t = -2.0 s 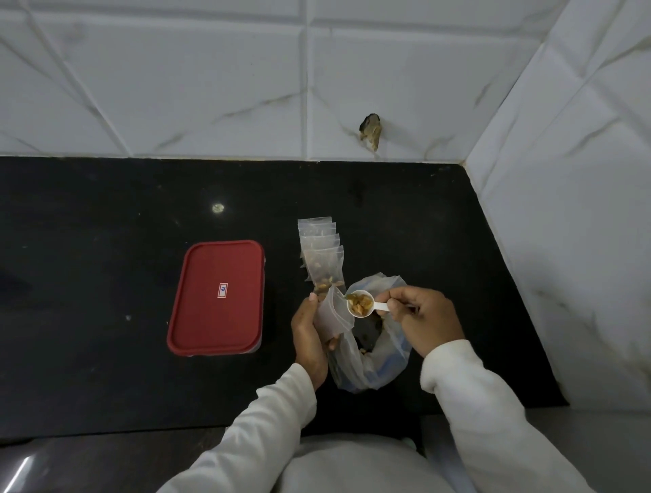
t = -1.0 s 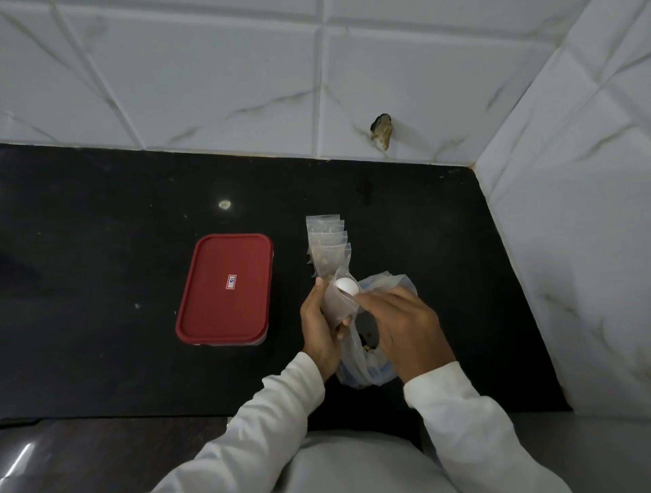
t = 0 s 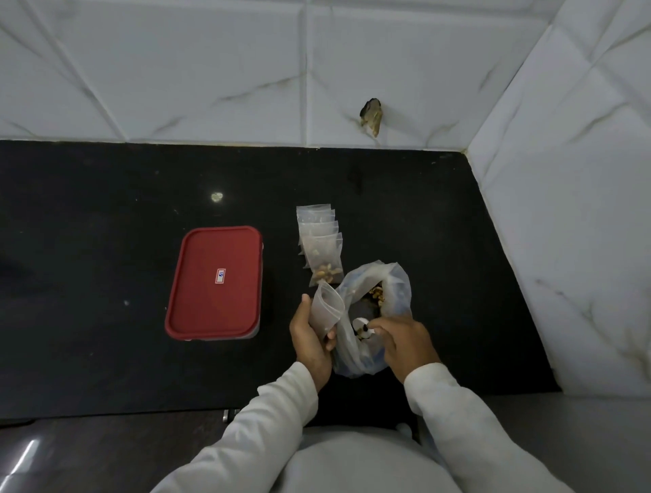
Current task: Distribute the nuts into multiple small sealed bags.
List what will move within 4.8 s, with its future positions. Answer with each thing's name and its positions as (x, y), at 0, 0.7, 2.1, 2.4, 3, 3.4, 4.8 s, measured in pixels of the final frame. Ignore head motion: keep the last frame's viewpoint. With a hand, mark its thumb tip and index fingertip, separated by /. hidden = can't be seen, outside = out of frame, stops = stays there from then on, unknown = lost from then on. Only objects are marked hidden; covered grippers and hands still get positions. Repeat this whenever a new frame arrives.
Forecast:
white plastic measuring scoop: (365, 328) (358, 322) (347, 289) (371, 285) (373, 319) hidden (365, 316)
small clear zip bag: (325, 309) (325, 310) (331, 297) (326, 294) (328, 298) (330, 285) (328, 268)
left hand: (307, 294)/(336, 306) (307, 294)/(331, 300) (314, 279)/(333, 282) (307, 280)/(328, 282) (308, 284)/(329, 286) (306, 267)/(320, 282) (323, 249)/(328, 245)
right hand: (384, 337)/(368, 325) (373, 321)/(360, 318) (373, 295)/(358, 282) (391, 292)/(383, 283) (385, 313)/(382, 307) (335, 306)/(345, 298) (339, 249)/(338, 250)

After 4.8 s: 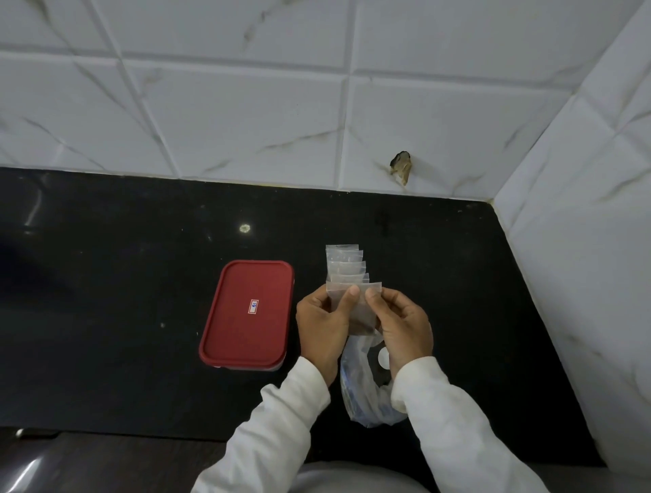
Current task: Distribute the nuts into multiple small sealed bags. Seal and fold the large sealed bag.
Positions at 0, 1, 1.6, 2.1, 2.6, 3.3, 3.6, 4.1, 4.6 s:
white plastic measuring scoop: (386, 359) (386, 359) (386, 359) (386, 359) (386, 359) (400, 358) (404, 357) (504, 330) (488, 337)
small clear zip bag: (356, 307) (344, 314) (343, 301) (345, 308) stops
left hand: (353, 289)/(359, 285) (320, 292)/(336, 308) (328, 295)/(332, 289) (332, 305)/(337, 299) (341, 306)/(328, 284) (386, 346)/(388, 340) (392, 343)/(392, 341) (497, 346)/(519, 340) (494, 339)/(506, 339)
right hand: (369, 290)/(367, 291) (364, 296)/(360, 302) (359, 285)/(358, 285) (363, 296)/(362, 295) (398, 297)/(395, 287) (399, 362)/(402, 355) (399, 366)/(401, 364) (490, 336)/(488, 334) (492, 343)/(490, 340)

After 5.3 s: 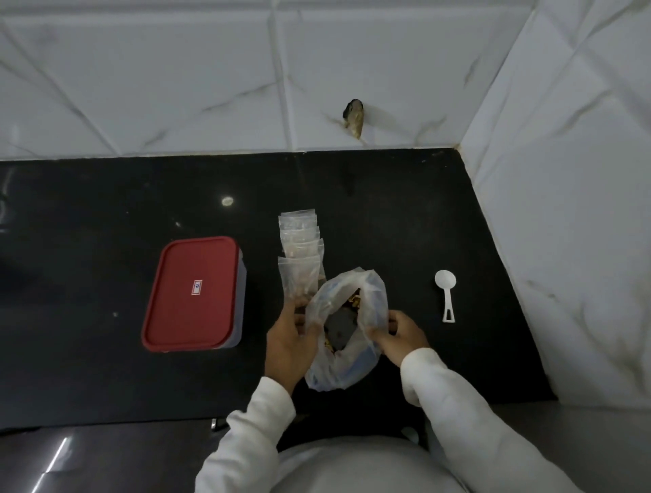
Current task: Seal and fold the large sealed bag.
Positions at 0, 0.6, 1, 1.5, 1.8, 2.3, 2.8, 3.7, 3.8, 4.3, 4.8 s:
large blue-zip bag of nuts: (345, 329) (376, 310) (382, 313) (378, 307) (382, 307) (378, 310) (379, 309) (382, 317) (383, 317) (382, 307) (379, 306)
left hand: (317, 318)/(311, 301) (352, 302)/(348, 294) (359, 301)/(357, 305) (362, 288)/(354, 278) (384, 321)/(378, 290) (353, 309)/(349, 291) (387, 338)/(372, 302) (364, 272)/(370, 279) (366, 279)/(370, 280) (359, 260)/(357, 240) (361, 246)/(367, 261)
right hand: (366, 329)/(375, 316) (391, 277)/(394, 275) (390, 302)/(394, 300) (384, 293)/(408, 259) (405, 300)/(402, 292) (390, 336)/(400, 310) (412, 312)/(408, 306) (402, 276)/(395, 288) (392, 280)/(384, 291) (398, 281)/(400, 256) (393, 266)/(389, 267)

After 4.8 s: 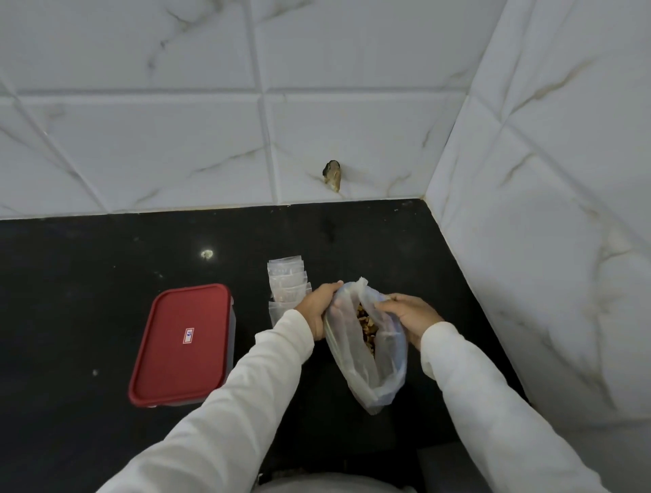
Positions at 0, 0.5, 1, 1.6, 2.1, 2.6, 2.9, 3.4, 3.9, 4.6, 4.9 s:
large blue-zip bag of nuts: (367, 345) (364, 343) (364, 335) (362, 327) (367, 329) (361, 326) (361, 328) (353, 321) (359, 317) stops
left hand: (347, 286)/(352, 300) (359, 293)/(357, 279) (365, 278)/(354, 275) (358, 262)/(356, 253) (360, 259)/(356, 254) (370, 259)/(366, 255) (358, 259)/(363, 254) (336, 277)/(333, 280) (346, 314)/(345, 316) (347, 298)/(353, 297) (361, 312)/(359, 303)
right hand: (377, 304)/(374, 305) (377, 282)/(382, 282) (389, 288)/(386, 283) (379, 276)/(379, 269) (392, 271)/(397, 267) (377, 268)/(373, 265) (391, 261)/(390, 258) (373, 302)/(377, 297) (375, 292)/(376, 288) (393, 294)/(388, 291) (382, 310)/(375, 298)

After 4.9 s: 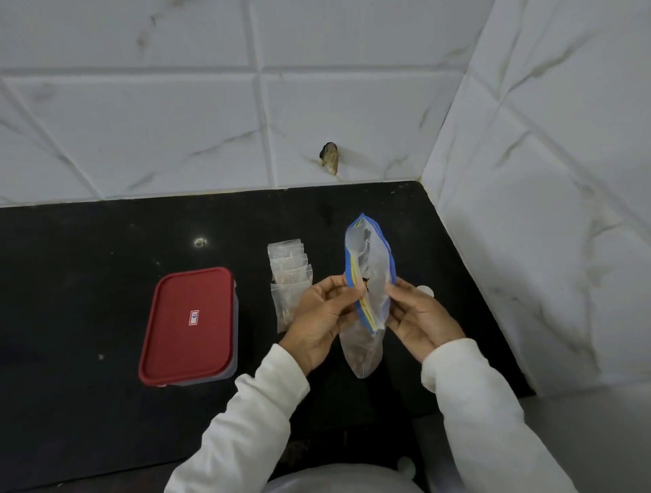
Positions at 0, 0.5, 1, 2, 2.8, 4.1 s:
large blue-zip bag of nuts: (366, 297) (365, 297) (369, 294) (371, 272) (378, 277) (377, 276)
left hand: (364, 289)/(362, 282) (351, 266)/(340, 251) (356, 268)/(349, 245) (345, 182)/(348, 176) (349, 181)/(352, 183) (340, 185)/(357, 181)
right hand: (385, 287)/(377, 276) (383, 269)/(395, 253) (383, 285)/(388, 265) (412, 293)/(424, 259) (417, 292)/(423, 266) (419, 276)/(413, 262)

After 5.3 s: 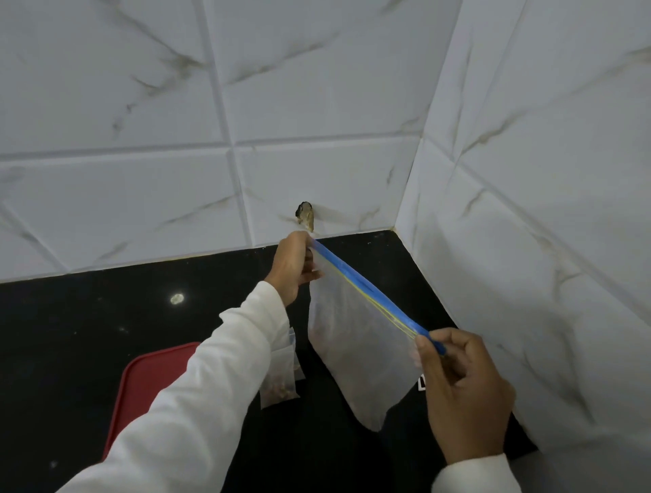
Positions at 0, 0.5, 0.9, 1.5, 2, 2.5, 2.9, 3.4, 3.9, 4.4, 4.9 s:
large blue-zip bag of nuts: (366, 336) (368, 346) (367, 346) (370, 343) (392, 363) (339, 423) (339, 418) (341, 422) (344, 423) (343, 425) (345, 419)
left hand: (309, 244)/(317, 245) (402, 317)/(402, 308) (405, 316)/(412, 309) (380, 297)/(384, 289) (358, 307)/(360, 300) (313, 381)/(315, 372) (278, 372)/(270, 356) (253, 374)/(262, 356) (280, 367)/(262, 352) (359, 361)/(353, 354) (370, 359)/(369, 346)
right hand: (418, 342)/(430, 339) (419, 330)/(434, 318) (419, 329)/(430, 320) (427, 328)/(430, 324) (474, 313)/(454, 318) (416, 339)/(399, 362) (417, 335)/(404, 350) (420, 343)/(412, 359) (411, 342)/(408, 351) (391, 340)/(404, 337) (393, 340)/(388, 359)

